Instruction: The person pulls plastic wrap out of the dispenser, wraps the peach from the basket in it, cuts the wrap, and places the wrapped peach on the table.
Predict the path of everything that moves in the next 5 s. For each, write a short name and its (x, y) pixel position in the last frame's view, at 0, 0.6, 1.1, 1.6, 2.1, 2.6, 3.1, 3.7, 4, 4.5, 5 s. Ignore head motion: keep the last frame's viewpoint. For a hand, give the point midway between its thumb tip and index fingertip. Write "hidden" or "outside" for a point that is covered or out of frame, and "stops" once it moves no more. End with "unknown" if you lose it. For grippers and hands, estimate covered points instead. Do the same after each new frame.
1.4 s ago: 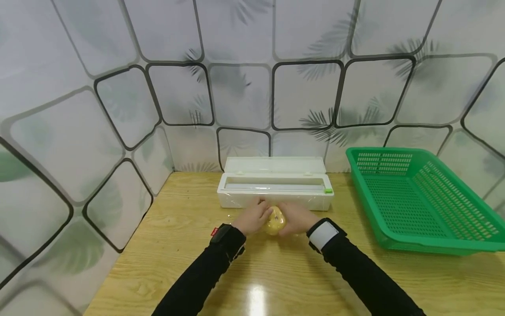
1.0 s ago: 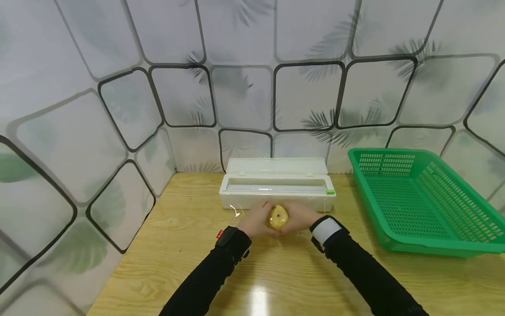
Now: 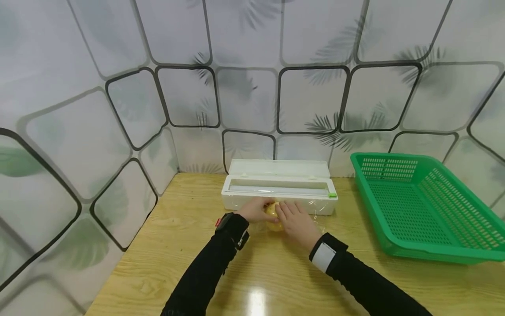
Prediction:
yellow peach: (273, 212) (280, 216) (281, 214) stops

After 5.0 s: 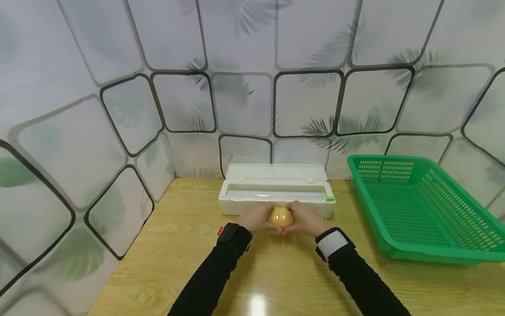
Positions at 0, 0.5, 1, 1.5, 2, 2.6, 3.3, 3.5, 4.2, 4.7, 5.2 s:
yellow peach: (281, 218) (282, 221) (283, 220) (282, 219) (283, 219) (283, 219) (297, 219) stops
clear plastic wrap sheet: (281, 210) (281, 212) (281, 212) (281, 212) (285, 215) (285, 215) (258, 224) stops
left hand: (280, 220) (277, 218) (277, 219) (277, 218) (277, 220) (277, 219) (286, 215) (300, 211) (323, 205) (325, 202) (327, 203)
right hand: (283, 221) (283, 220) (283, 221) (284, 220) (315, 200) (325, 199) stops

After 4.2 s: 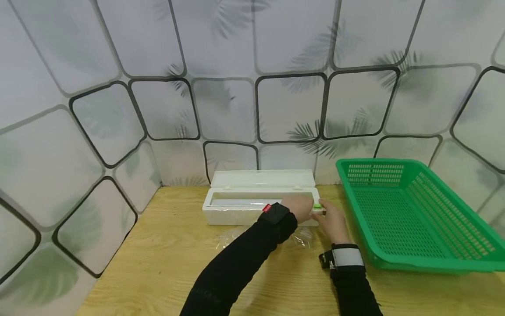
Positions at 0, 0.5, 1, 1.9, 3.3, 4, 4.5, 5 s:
green slide cutter: (318, 206) (319, 208) hidden hidden hidden (294, 208) (282, 206) (259, 207)
left hand: (309, 212) (312, 208) (314, 209) (308, 207) (302, 206) (290, 205) (277, 207) (253, 208)

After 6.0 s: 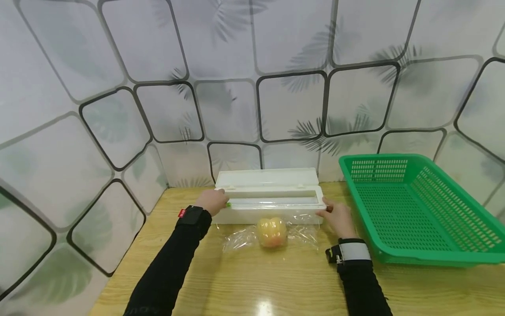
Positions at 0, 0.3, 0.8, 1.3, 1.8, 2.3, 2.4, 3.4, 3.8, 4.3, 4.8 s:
yellow peach: (271, 232) (271, 232) (271, 232) (271, 232) (271, 232) (271, 232) (270, 229) (270, 232) (269, 236) (272, 237) (272, 218)
clear plastic wrap sheet: (272, 227) (272, 227) (272, 227) (272, 227) (272, 227) (271, 223) (272, 223) (272, 227) (272, 230) (276, 231) (274, 214)
green slide cutter: (227, 205) (218, 205) (214, 205) (212, 205) stops
left hand: (223, 207) (217, 208) (213, 208) (211, 207) (215, 202) (261, 217) (263, 218) (267, 224) (267, 233) (268, 235) (265, 222)
right hand: (320, 204) (320, 203) (320, 203) (319, 202) (322, 198) (287, 210) (281, 213) (275, 221) (273, 224) (268, 234) (271, 218)

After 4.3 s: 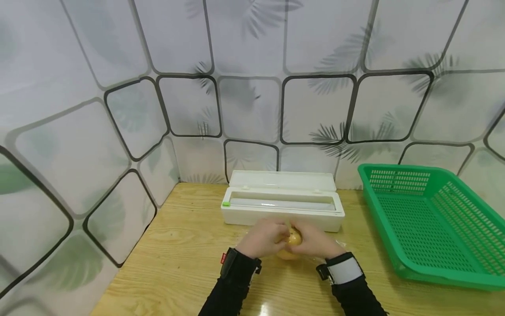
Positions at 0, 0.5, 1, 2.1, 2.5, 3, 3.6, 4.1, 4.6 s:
yellow peach: (290, 242) (294, 223) (307, 190) (261, 186) (253, 184) (257, 187) (255, 185) (259, 186) (271, 190)
clear plastic wrap sheet: (293, 236) (293, 218) (295, 181) (266, 183) (260, 184) (267, 188) (264, 186) (265, 187) (269, 186)
left hand: (287, 239) (287, 226) (296, 201) (259, 190) (248, 187) (250, 189) (249, 186) (253, 189) (265, 192)
right hand: (285, 238) (290, 222) (310, 191) (312, 198) (323, 192) (323, 197) (308, 201) (312, 205) (313, 207)

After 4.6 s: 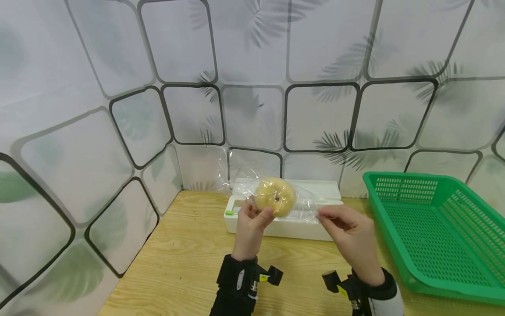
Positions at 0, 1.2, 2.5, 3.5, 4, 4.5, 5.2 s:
yellow peach: (275, 197) (289, 203) (297, 215) (312, 207) (305, 211) stops
clear plastic wrap sheet: (273, 194) (275, 194) (290, 194) (318, 187) (321, 193) stops
left hand: (269, 199) (286, 207) (290, 211) (292, 210) stops
right hand: (318, 216) (304, 216) (304, 215) (309, 210) (302, 212) (300, 213) (298, 209)

